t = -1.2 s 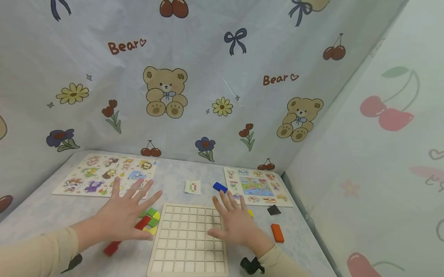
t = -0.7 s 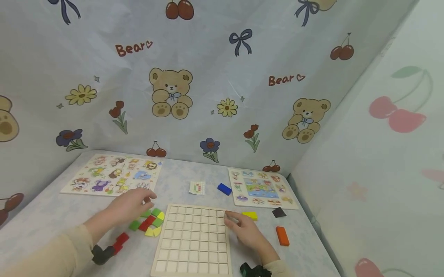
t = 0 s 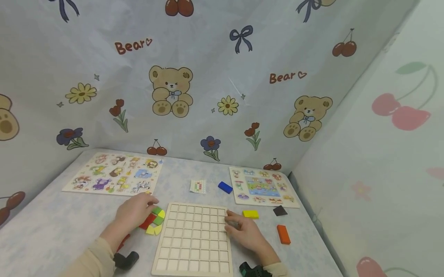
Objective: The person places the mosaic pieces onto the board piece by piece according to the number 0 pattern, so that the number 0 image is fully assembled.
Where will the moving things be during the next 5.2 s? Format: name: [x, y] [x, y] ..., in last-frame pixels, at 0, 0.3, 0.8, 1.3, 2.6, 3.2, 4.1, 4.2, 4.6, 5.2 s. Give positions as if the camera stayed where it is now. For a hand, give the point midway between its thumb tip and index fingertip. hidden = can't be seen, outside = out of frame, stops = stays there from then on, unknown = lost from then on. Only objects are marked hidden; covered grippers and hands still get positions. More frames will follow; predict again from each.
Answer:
yellow quarter-circle mosaic tile: hidden [137, 215] [138, 214] [139, 213] [177, 208] [190, 215] stops
left hand: [157, 207] [139, 210] [142, 214] [139, 217] [178, 207] [191, 214] [193, 216] [193, 214] [168, 196] [152, 219]

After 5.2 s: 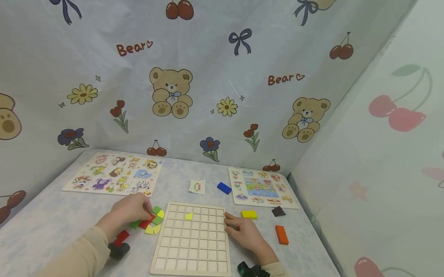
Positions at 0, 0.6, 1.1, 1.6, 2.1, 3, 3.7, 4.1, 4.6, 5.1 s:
red square mosaic tile: [151, 218] [151, 218] [152, 214] [171, 209] [189, 210] [197, 217] stops
left hand: [152, 219] [154, 218] [154, 211] [174, 207] [191, 208] [198, 215] [194, 209] [164, 205] [164, 215] [162, 218]

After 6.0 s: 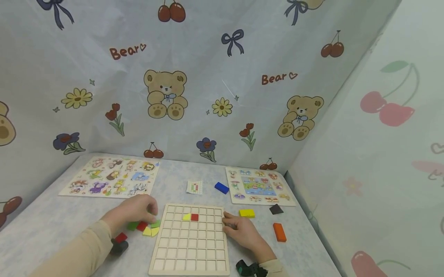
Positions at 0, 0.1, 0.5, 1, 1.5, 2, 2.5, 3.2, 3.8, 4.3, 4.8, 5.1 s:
yellow quarter-circle mosaic tile: [153, 216] [152, 216] [150, 216] [153, 215] [168, 209] [191, 210] [202, 217] stops
left hand: [156, 220] [155, 220] [151, 219] [153, 219] [170, 211] [194, 213] [204, 219] [206, 220] [206, 220] [179, 199] [139, 209] [137, 213]

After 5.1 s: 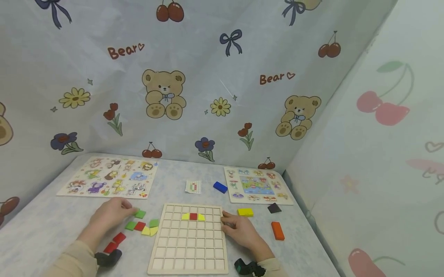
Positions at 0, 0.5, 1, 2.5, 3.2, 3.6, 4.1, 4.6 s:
green square mosaic tile: [135, 210] [136, 209] [140, 210] [185, 223] stops
left hand: [136, 212] [134, 213] [140, 211] [187, 221] [186, 222] [177, 212] [155, 223] [155, 226]

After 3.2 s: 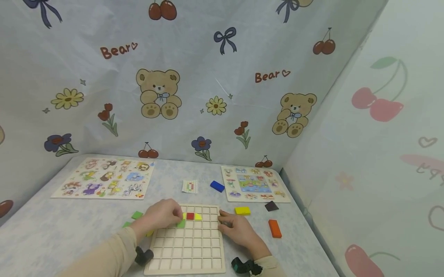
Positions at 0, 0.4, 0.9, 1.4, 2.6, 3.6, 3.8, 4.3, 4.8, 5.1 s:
green square mosaic tile: [150, 224] [150, 224] [152, 223] [152, 222] [165, 223] [180, 232] stops
left hand: [183, 222] [173, 212] [151, 223] [151, 227] [167, 220] [182, 232] [181, 233] [142, 206] [138, 217] [139, 216]

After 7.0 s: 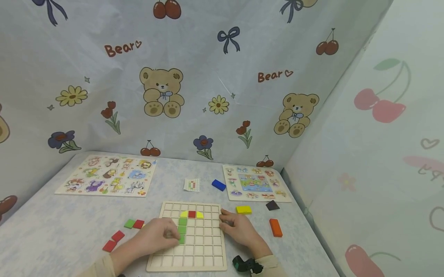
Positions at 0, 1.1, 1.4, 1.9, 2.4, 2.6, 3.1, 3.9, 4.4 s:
yellow quarter-circle mosaic tile: [145, 229] [145, 229] [145, 229] [146, 230] [149, 230] [157, 227] [180, 248] stops
left hand: [182, 243] [152, 213] [151, 227] [149, 231] [150, 232] [159, 231] [181, 253] stops

